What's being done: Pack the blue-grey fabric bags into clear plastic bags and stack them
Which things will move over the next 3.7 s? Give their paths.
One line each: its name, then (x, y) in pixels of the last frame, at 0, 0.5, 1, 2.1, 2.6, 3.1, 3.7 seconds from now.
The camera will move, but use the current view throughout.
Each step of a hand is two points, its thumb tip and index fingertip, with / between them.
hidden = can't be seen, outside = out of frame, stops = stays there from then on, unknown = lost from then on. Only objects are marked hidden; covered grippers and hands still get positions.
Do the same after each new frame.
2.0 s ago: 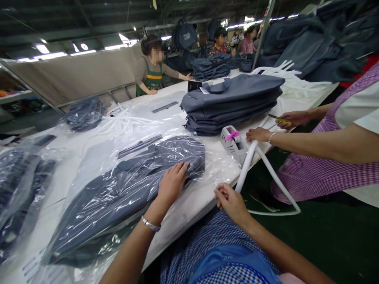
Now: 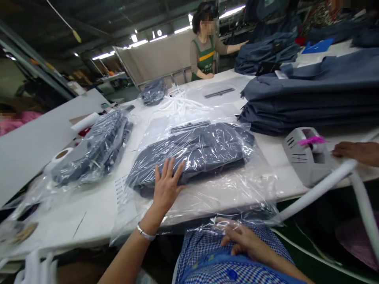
blue-grey fabric bag in clear plastic bag: (192, 159) (188, 157) (177, 164) (177, 164) (177, 164) (177, 164) (181, 164)
left hand: (184, 184)/(186, 163) (176, 177)/(179, 164) (139, 209)/(124, 192) unknown
right hand: (225, 225)/(218, 221) (211, 226)/(207, 232) (205, 205)/(198, 198) (214, 185)/(201, 177) (315, 172)/(306, 155) (293, 170)/(280, 164) (312, 193)/(300, 175)

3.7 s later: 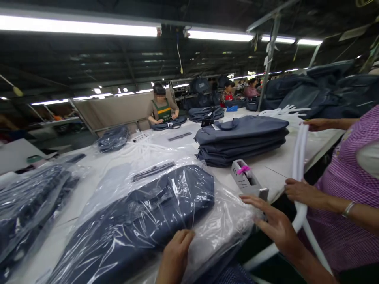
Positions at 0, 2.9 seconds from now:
blue-grey fabric bag in clear plastic bag: (142, 222) (160, 214)
left hand: (182, 243)/(196, 236) outside
right hand: (252, 216)/(241, 202) (183, 265)/(171, 263)

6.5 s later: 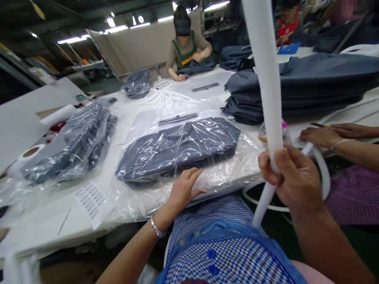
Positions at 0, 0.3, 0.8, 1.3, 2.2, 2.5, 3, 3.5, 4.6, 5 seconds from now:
blue-grey fabric bag in clear plastic bag: (181, 151) (177, 153) (180, 150) (179, 152) (178, 152) (183, 151) (187, 151) (182, 152) (174, 159) (180, 155)
white foam strip: (271, 110) (283, 175) (266, 214) (187, 169) hidden hidden hidden hidden hidden hidden
left hand: (202, 184)/(200, 170) (195, 180)/(196, 180) (188, 147)/(187, 148) (191, 147)/(188, 150) (202, 186)/(203, 188) (200, 187)/(201, 187) (181, 202)/(176, 183) (140, 200)/(149, 192) (140, 207)/(144, 204) (143, 206)/(146, 204)
right hand: (276, 151)/(260, 141) (299, 192)/(288, 178) (229, 206)/(221, 197) (170, 180)/(169, 179) (182, 191)/(177, 185) (201, 195)/(192, 189) (214, 179)/(200, 175) (222, 177)/(211, 175) (236, 179)/(229, 175) (208, 157)/(204, 150)

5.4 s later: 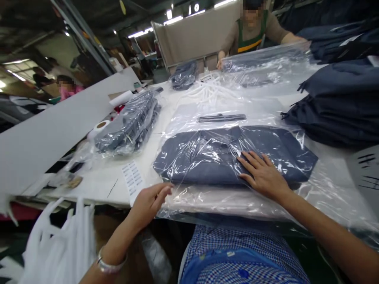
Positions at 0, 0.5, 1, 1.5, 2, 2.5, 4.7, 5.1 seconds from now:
blue-grey fabric bag in clear plastic bag: (231, 159) (224, 154) (221, 159) (220, 159) (221, 160) (217, 159) (212, 157) (207, 161)
left hand: (171, 189)/(174, 187) (184, 171)/(185, 159) (185, 188)/(196, 181) (197, 206)/(195, 192) (196, 209)/(194, 192) (195, 206)/(193, 192) unknown
right hand: (240, 174)/(238, 158) (240, 175)/(238, 158) (256, 220)/(247, 204) (277, 224)/(257, 211) (286, 226)/(267, 215) (257, 239)/(251, 227) outside outside

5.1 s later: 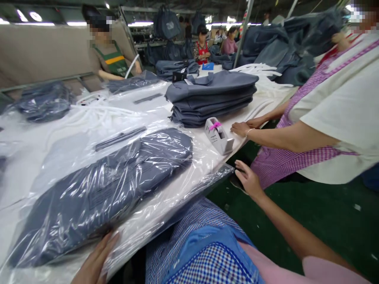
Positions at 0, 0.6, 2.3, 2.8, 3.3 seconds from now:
blue-grey fabric bag in clear plastic bag: (110, 193) (124, 185) (145, 168) (146, 168) (139, 173)
left hand: (105, 266)/(113, 233) (102, 268)/(117, 237) outside outside outside
right hand: (233, 173)/(233, 163) (202, 185)/(191, 185) unknown

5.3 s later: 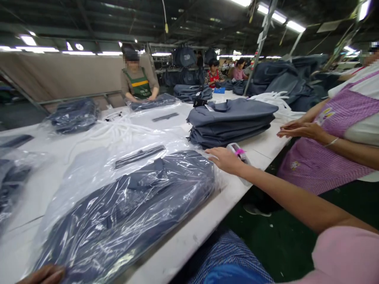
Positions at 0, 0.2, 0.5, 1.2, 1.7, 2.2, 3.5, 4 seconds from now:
blue-grey fabric bag in clear plastic bag: (136, 209) (141, 211) (152, 203) (160, 197) (155, 199) (153, 200) hidden hidden
right hand: (208, 161)/(203, 156) (199, 178)/(196, 173) (198, 174)/(198, 174) (198, 176)/(200, 175) (196, 176)/(198, 176) (196, 176)/(197, 176) (256, 162)/(252, 166) (267, 179)/(265, 180)

